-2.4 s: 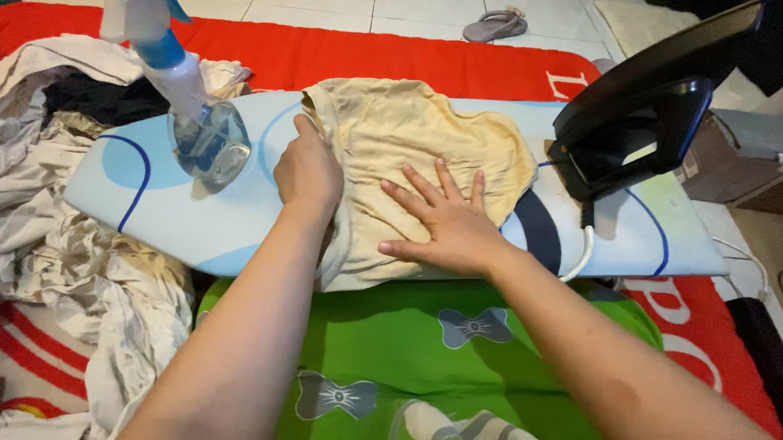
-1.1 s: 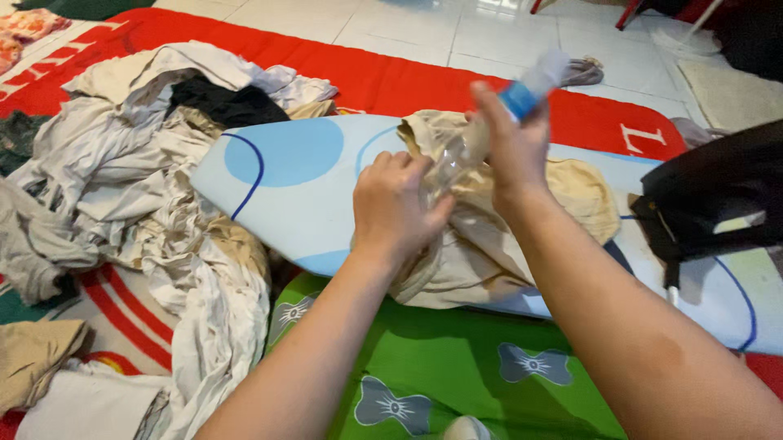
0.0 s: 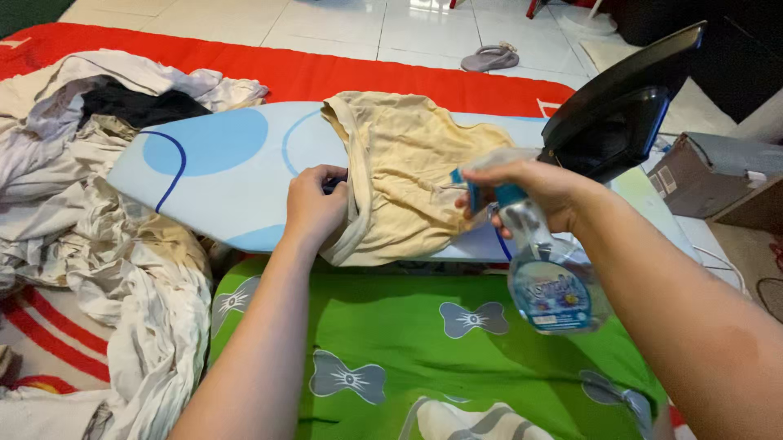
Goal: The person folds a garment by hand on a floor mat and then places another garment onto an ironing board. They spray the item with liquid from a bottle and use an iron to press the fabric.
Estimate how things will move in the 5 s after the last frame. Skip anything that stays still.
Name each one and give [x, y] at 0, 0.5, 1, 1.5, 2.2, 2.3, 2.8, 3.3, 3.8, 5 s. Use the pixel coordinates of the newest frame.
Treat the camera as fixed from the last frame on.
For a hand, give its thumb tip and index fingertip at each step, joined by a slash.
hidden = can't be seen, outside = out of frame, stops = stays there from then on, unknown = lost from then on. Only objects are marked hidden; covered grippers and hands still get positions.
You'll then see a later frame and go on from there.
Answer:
clear spray bottle with blue collar: [536, 251] [489, 191] [343, 120] [297, 107] [288, 106] stops
black clothes iron: [618, 108] [618, 108] [618, 108] [618, 108] [618, 108] [618, 108] [613, 102] [504, 163] [467, 155] [522, 168]
left hand: [342, 184]/[342, 174] [368, 158]/[358, 154] [347, 174]/[324, 156] [316, 153]/[284, 132] [488, 181]/[481, 150] [506, 183]/[499, 151] [499, 174]/[479, 136] [404, 169]/[381, 133] [415, 190]/[389, 150] [422, 193]/[400, 153]
right hand: [469, 174]/[469, 203] [486, 104]/[478, 126] [375, 77]/[361, 77] [342, 193]/[335, 150] [520, 194]/[536, 182] [554, 192]/[585, 189] [582, 148]/[613, 136] [481, 138]/[511, 113] [447, 116]/[455, 110] [515, 131]/[525, 128]

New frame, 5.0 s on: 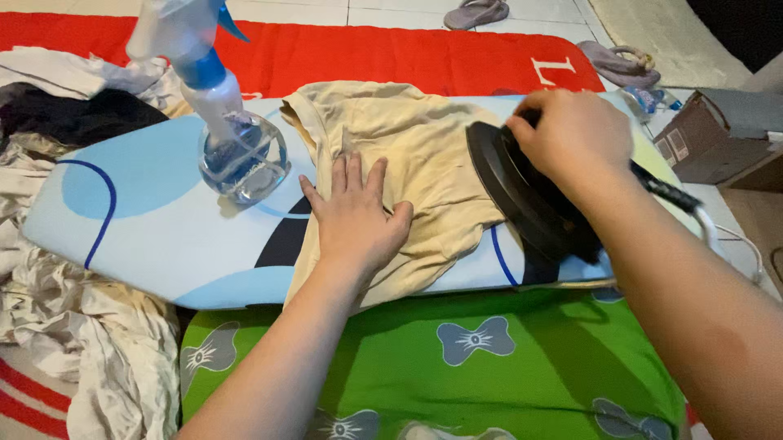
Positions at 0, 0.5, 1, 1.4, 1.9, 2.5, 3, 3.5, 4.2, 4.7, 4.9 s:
clear spray bottle with blue collar: [225, 120] [225, 120] [225, 120] [225, 120] [225, 120] [225, 120] [225, 120] [225, 120] [220, 113] [205, 119] [205, 119]
black clothes iron: [529, 193] [527, 191] [525, 178] [525, 179] [527, 200] [522, 201] [509, 181] [510, 168] [440, 197] [489, 201] [481, 201]
left hand: [404, 207]/[376, 158] [403, 206]/[377, 160] [400, 203]/[377, 160] [401, 204]/[376, 162] [400, 208]/[374, 161] [401, 207]/[372, 160] [398, 208]/[372, 161] [399, 206]/[371, 160] [260, 178]/[186, 155] [247, 172]/[162, 171] [289, 179]/[279, 186]
right hand: [513, 125]/[525, 119] [507, 128]/[519, 122] [506, 110]/[521, 101] [511, 109]/[529, 102] [505, 145]/[523, 125] [504, 145]/[519, 126] [490, 126]/[506, 104] [496, 110]/[508, 93] [401, 162]/[402, 129] [449, 152]/[458, 122] [442, 167]/[444, 133]

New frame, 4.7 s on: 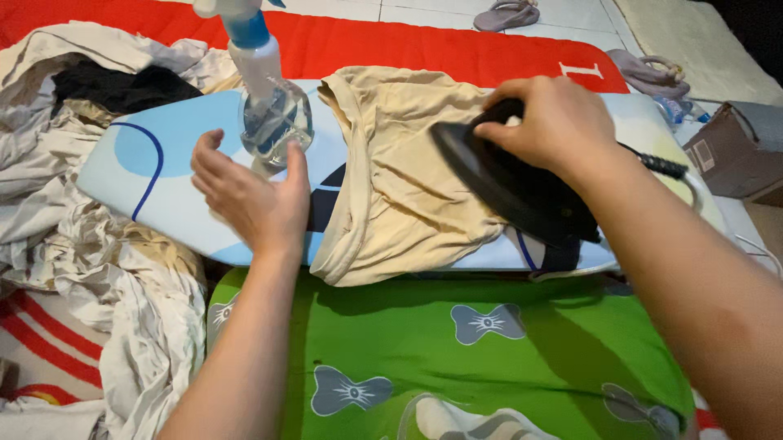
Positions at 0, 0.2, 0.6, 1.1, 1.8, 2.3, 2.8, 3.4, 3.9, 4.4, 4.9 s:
black clothes iron: [516, 181] [509, 181] [494, 175] [489, 178] [478, 184] [528, 177] [535, 145] [556, 199] [486, 209] [508, 209] [498, 208]
pale yellow underwear: [404, 174] [404, 174] [403, 180] [404, 182] [395, 193] [416, 174] [417, 161] [423, 166] [397, 175] stops
left hand: [288, 144]/[215, 136] [326, 152]/[316, 159] [364, 156]/[341, 150] [358, 163]/[333, 152] [351, 156]/[330, 159] [350, 160]/[333, 153] [349, 156]/[335, 154] [341, 147]/[331, 151] [327, 167]/[320, 168] [361, 191]/[330, 186] [349, 192]/[322, 192]
right hand: [479, 136]/[489, 108] [472, 149]/[475, 118] [460, 127]/[474, 102] [455, 129]/[466, 107] [442, 157]/[445, 129] [499, 120]/[520, 94] [518, 92]/[539, 70] [528, 184]/[518, 152] [444, 190]/[438, 159] [474, 194]/[468, 162] [470, 191]/[469, 161]

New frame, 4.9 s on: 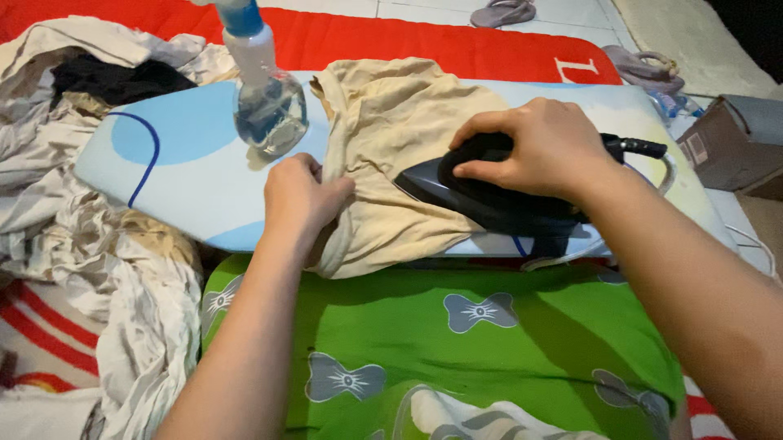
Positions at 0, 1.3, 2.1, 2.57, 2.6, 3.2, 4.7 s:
black clothes iron: [492, 193] [523, 187] [451, 200] [445, 206] [445, 206] [440, 205] [419, 212]
pale yellow underwear: [389, 159] [386, 154] [362, 157] [354, 154] stops
left hand: [345, 183]/[319, 183] [309, 181]/[285, 172] [320, 213]/[295, 212] [296, 203]/[293, 206] stops
right hand: [463, 177]/[462, 147] [486, 163]/[492, 135] [409, 188]/[414, 151] [411, 191]/[417, 154] [411, 192]/[417, 155] [396, 177]/[413, 138] [385, 194]/[396, 155]

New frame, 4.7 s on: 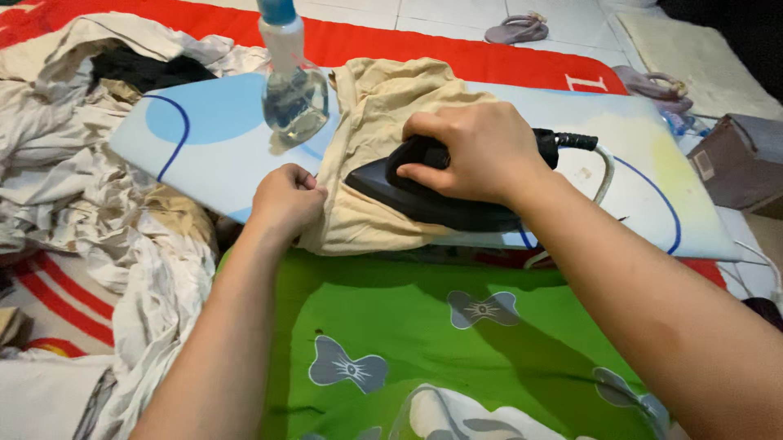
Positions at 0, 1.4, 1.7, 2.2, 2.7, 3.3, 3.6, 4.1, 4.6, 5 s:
black clothes iron: [434, 193] [439, 173] [434, 187] [437, 182] [436, 175] [475, 193] [508, 194] [440, 171] [491, 170] [439, 162]
pale yellow underwear: [373, 144] [367, 169] [374, 142] [365, 138] [358, 147] [378, 147] [389, 148] [363, 161] [383, 150] [363, 160]
left hand: [321, 191]/[310, 191] [312, 188]/[305, 187] [308, 187]/[306, 185] [303, 185]/[303, 184] [304, 188]/[303, 186] [315, 185]/[303, 181] [307, 185]/[292, 169] [307, 179]/[299, 179] [304, 181]/[291, 172] [300, 179]/[287, 172]
right hand: [404, 174]/[416, 139] [403, 146]/[421, 110] [409, 168]/[426, 128] [409, 151]/[427, 114] [405, 140]/[422, 105] [430, 168]/[442, 135] [471, 163]/[489, 133] [403, 130]/[431, 98] [455, 138]/[473, 105] [406, 119]/[422, 81]

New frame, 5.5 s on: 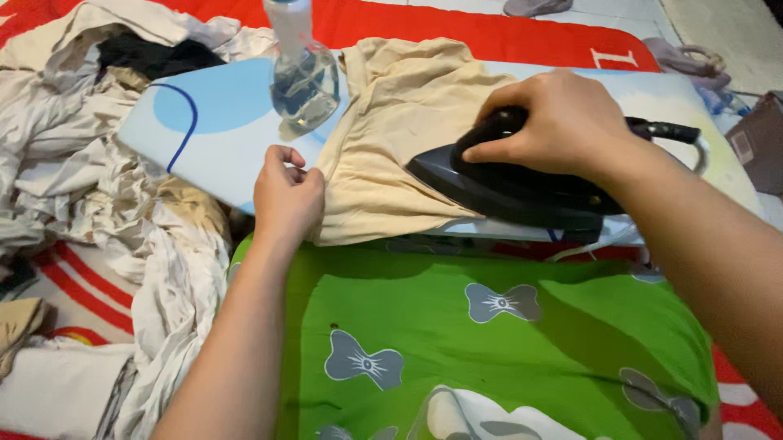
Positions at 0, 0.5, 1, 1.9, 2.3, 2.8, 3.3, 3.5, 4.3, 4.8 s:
black clothes iron: [511, 186] [460, 179] [470, 186] [483, 192] [456, 193] [585, 167] [597, 84] [641, 78] [690, 75] [703, 71]
pale yellow underwear: [398, 137] [376, 131] [383, 135] [390, 137] [386, 132] [428, 136] [449, 132] [449, 132] [449, 132] [449, 141]
left hand: [312, 174]/[297, 163] [307, 174]/[293, 164] [311, 166]/[288, 164] [311, 166]/[293, 169] [304, 171]/[292, 174] [321, 174]/[310, 172] [439, 167]/[441, 150] [490, 187]/[477, 161] [465, 183]/[449, 162] [354, 176]/[338, 149]
right hand: [471, 162]/[481, 130] [417, 153]/[432, 117] [428, 165]/[445, 130] [439, 174]/[450, 140] [413, 159]/[431, 127] [551, 108]/[592, 78] [658, 10]/[673, 32] [724, 30]/[711, 53] [649, 123]/[679, 126] [656, 135]/[682, 140]

